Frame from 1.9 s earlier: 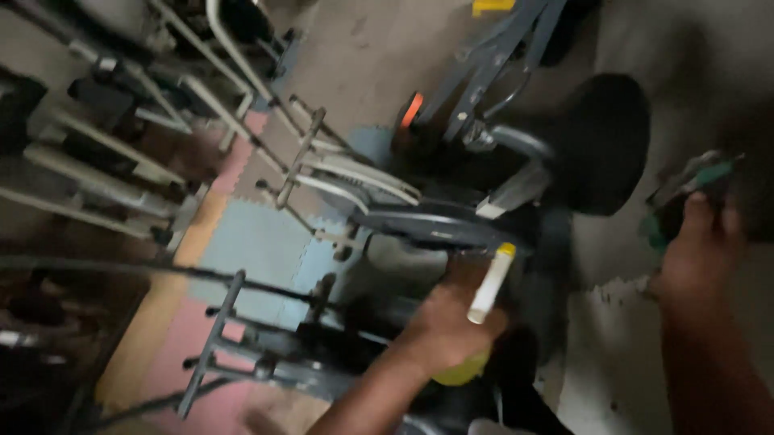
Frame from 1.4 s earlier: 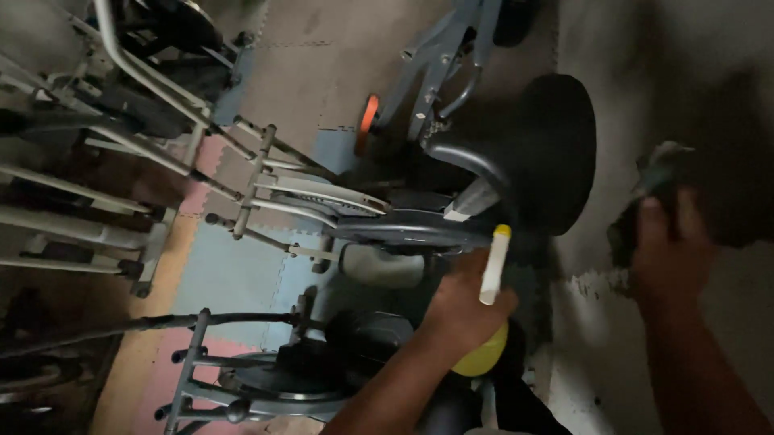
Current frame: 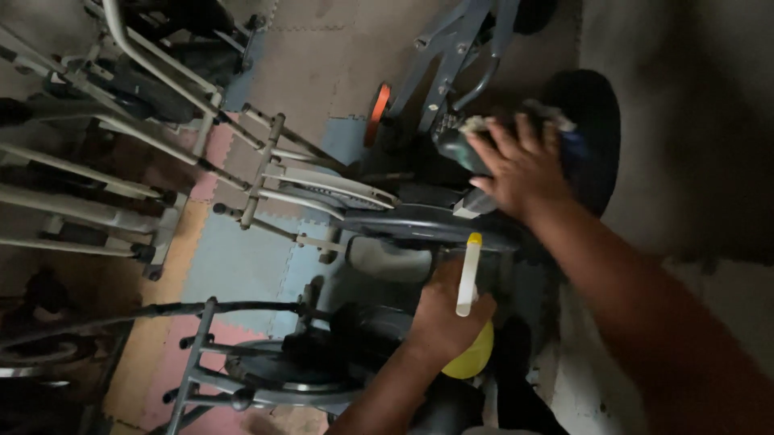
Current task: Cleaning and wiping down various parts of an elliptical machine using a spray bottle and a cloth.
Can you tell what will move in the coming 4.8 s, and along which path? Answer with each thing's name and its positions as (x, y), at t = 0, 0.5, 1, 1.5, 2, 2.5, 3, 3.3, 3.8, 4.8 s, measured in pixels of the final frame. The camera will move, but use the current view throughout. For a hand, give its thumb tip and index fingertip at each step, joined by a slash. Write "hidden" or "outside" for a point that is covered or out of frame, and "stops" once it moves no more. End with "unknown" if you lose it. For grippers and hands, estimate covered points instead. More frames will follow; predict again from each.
yellow spray bottle with white trigger head: (467, 317) (448, 331) (445, 323) (448, 322) (460, 308) (457, 296) (450, 295) (445, 302) (428, 291) (427, 315)
gray and green cleaning cloth: (508, 139) (531, 127) (550, 170) (487, 139) (471, 161) (469, 170) (474, 172) (473, 172) (474, 174) (546, 171)
left hand: (486, 298)/(478, 265) (466, 313)/(456, 275) (465, 306)/(454, 267) (470, 305)/(458, 261) (478, 286)/(455, 244) (476, 274)/(456, 237) (471, 276)/(451, 234) (464, 284)/(452, 246) (448, 275)/(430, 227) (459, 305)/(453, 263)
right hand: (477, 181)/(472, 129) (482, 140)/(492, 107) (506, 210)/(522, 161) (466, 179)/(451, 115) (450, 186)/(463, 150) (442, 181)/(459, 162) (441, 180)/(458, 163) (441, 184)/(456, 166) (439, 182)/(460, 159) (505, 209)/(535, 167)

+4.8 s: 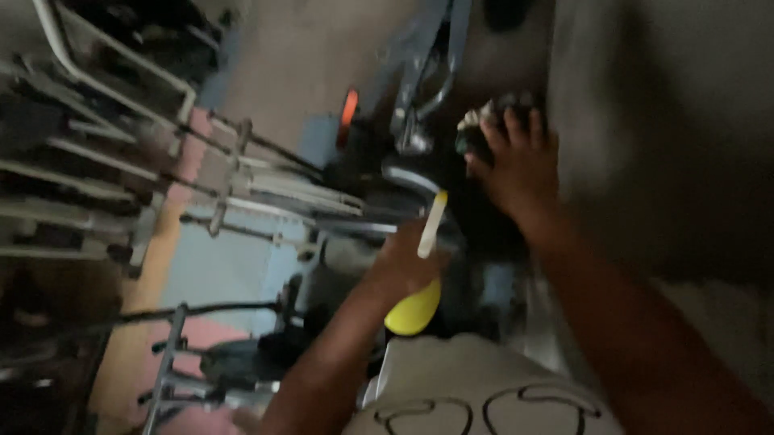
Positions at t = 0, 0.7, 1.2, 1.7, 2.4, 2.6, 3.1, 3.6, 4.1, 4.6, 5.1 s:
yellow spray bottle with white trigger head: (420, 273) (445, 265) (437, 270) (432, 265) (447, 264) (435, 267) (404, 293) (387, 301) (375, 302) (364, 308) (353, 320)
gray and green cleaning cloth: (499, 127) (510, 144) (486, 151) (497, 127) (503, 166) (475, 152) (451, 143) (449, 179) (446, 198) (438, 199) (431, 206)
left hand: (446, 256)/(434, 222) (468, 243)/(450, 221) (457, 250)/(436, 216) (450, 243)/(430, 214) (466, 245)/(453, 215) (450, 244)/(439, 219) (417, 270)/(403, 248) (398, 280)/(383, 260) (388, 293)/(373, 263) (374, 300)/(362, 273) (362, 308)/(350, 286)
right hand: (471, 167)/(490, 126) (503, 160)/(525, 132) (450, 192)/(448, 147) (454, 156)/(459, 122) (465, 202)/(476, 157) (444, 188)/(445, 148) (422, 173)/(415, 132) (418, 201)/(407, 165) (438, 216)/(411, 192) (426, 238)/(407, 230) (415, 245)/(399, 233)

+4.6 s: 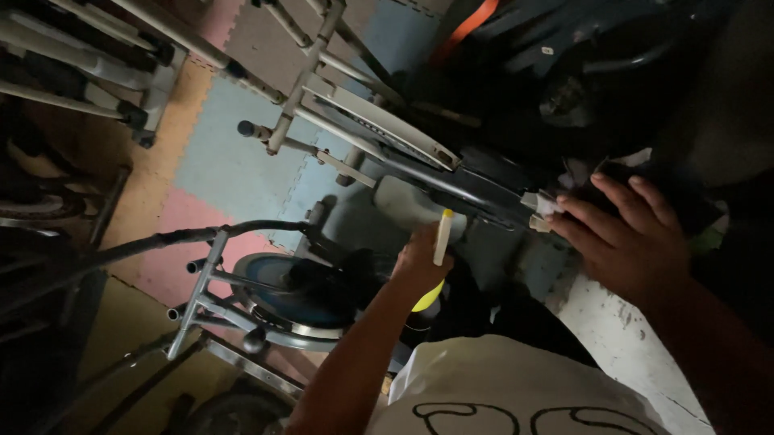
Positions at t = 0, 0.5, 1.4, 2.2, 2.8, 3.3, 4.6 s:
yellow spray bottle with white trigger head: (433, 266) (417, 275) (465, 300) (454, 273) (424, 220) (408, 212) (419, 214)
gray and green cleaning cloth: (623, 199) (617, 210) (539, 274) (531, 223) (510, 222) (503, 216) (495, 208)
left hand: (448, 263)/(440, 226) (431, 267)/(423, 236) (486, 301)/(474, 273) (480, 285)/(475, 242) (442, 231)/(429, 184) (425, 216)/(417, 186) (431, 222)/(413, 178)
right hand: (574, 238)/(558, 222) (562, 245)/(549, 223) (537, 267)/(534, 264) (522, 233)/(531, 215) (489, 235)/(508, 208) (485, 228)/(498, 204) (483, 216)/(496, 195)

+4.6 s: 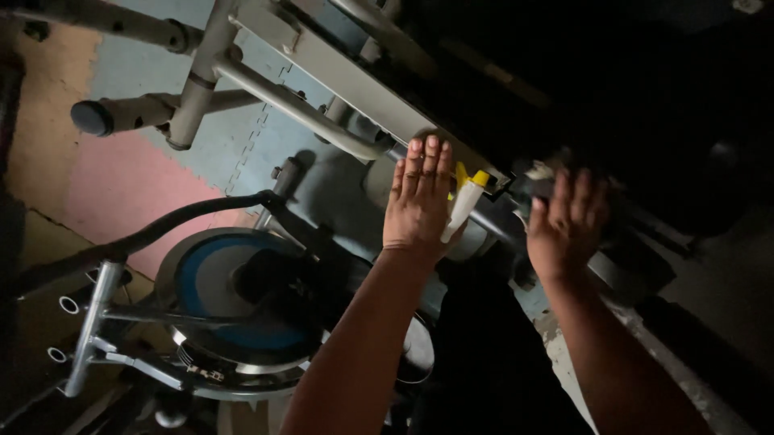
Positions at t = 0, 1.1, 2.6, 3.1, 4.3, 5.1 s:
yellow spray bottle with white trigger head: (445, 202) (436, 206) (336, 188) (335, 188) (391, 256) (456, 344)
gray and green cleaning cloth: (556, 193) (547, 247) (475, 162) (402, 99) (543, 200) (503, 200)
left hand: (462, 215)/(443, 142) (461, 224)/(444, 141) (354, 192)/(308, 120) (361, 189)/(301, 119) (406, 256)/(393, 203) (486, 355)/(461, 274)
right hand: (534, 203)/(561, 173) (517, 275)/(506, 252) (466, 165)/(490, 137) (385, 110)/(411, 80) (517, 217)/(543, 179) (517, 232)/(501, 210)

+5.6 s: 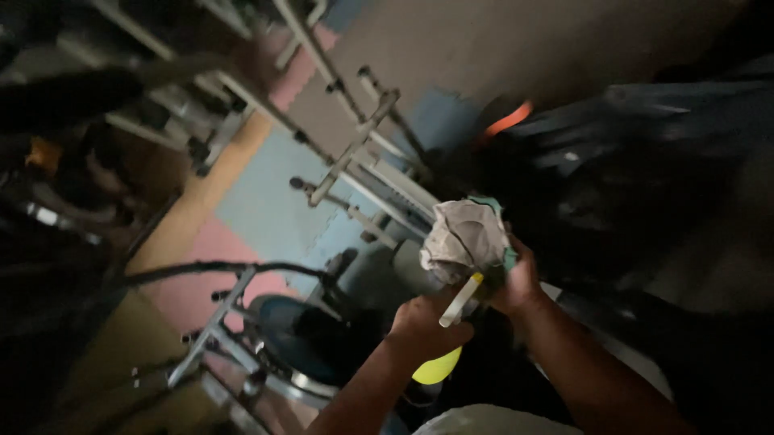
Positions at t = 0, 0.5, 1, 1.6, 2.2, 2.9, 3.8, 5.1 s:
yellow spray bottle with white trigger head: (445, 336) (479, 350) (458, 344) (456, 356) (527, 360) (560, 371) (587, 393) (621, 356)
gray and green cleaning cloth: (468, 238) (646, 294) (703, 268) (666, 269) (744, 306) (678, 252) (694, 225) (708, 233)
left hand: (465, 332)/(467, 288) (503, 348)/(519, 297) (485, 359)/(510, 296) (478, 367)/(506, 310) (559, 356)/(559, 299) (592, 367)/(594, 310) (613, 385)/(602, 341) (654, 342)/(628, 310)
right hand: (509, 224)/(463, 217) (639, 320)/(658, 281) (652, 281)/(700, 246) (634, 257)/(668, 230) (686, 359)/(700, 306) (632, 285)/(637, 231) (637, 253)/(640, 201) (643, 255)/(656, 202)

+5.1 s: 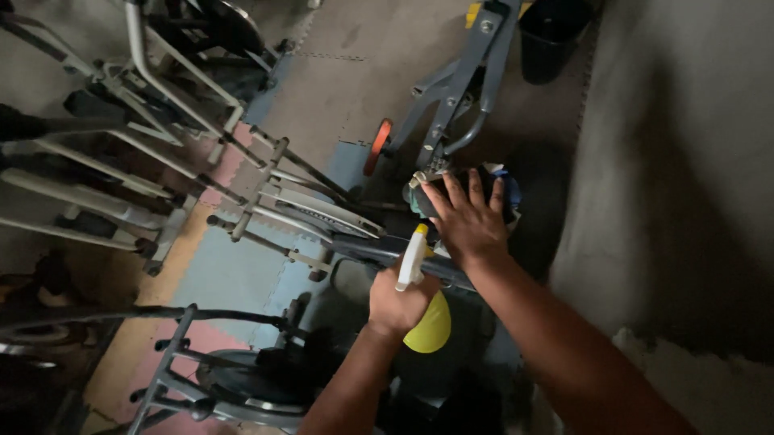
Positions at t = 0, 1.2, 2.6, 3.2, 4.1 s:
yellow spray bottle with white trigger head: (421, 296) (423, 271) (353, 378) outside outside
gray and green cleaning cloth: (464, 196) (462, 215) (435, 205) (465, 194) (373, 398)
left hand: (436, 278)/(424, 261) (444, 243)/(434, 204) (362, 373)/(343, 332) (305, 427)/(278, 385) outside
right hand: (433, 221)/(426, 181) (431, 242)/(421, 199) (420, 225)/(402, 196) (484, 216)/(465, 190) (366, 398)/(385, 371)

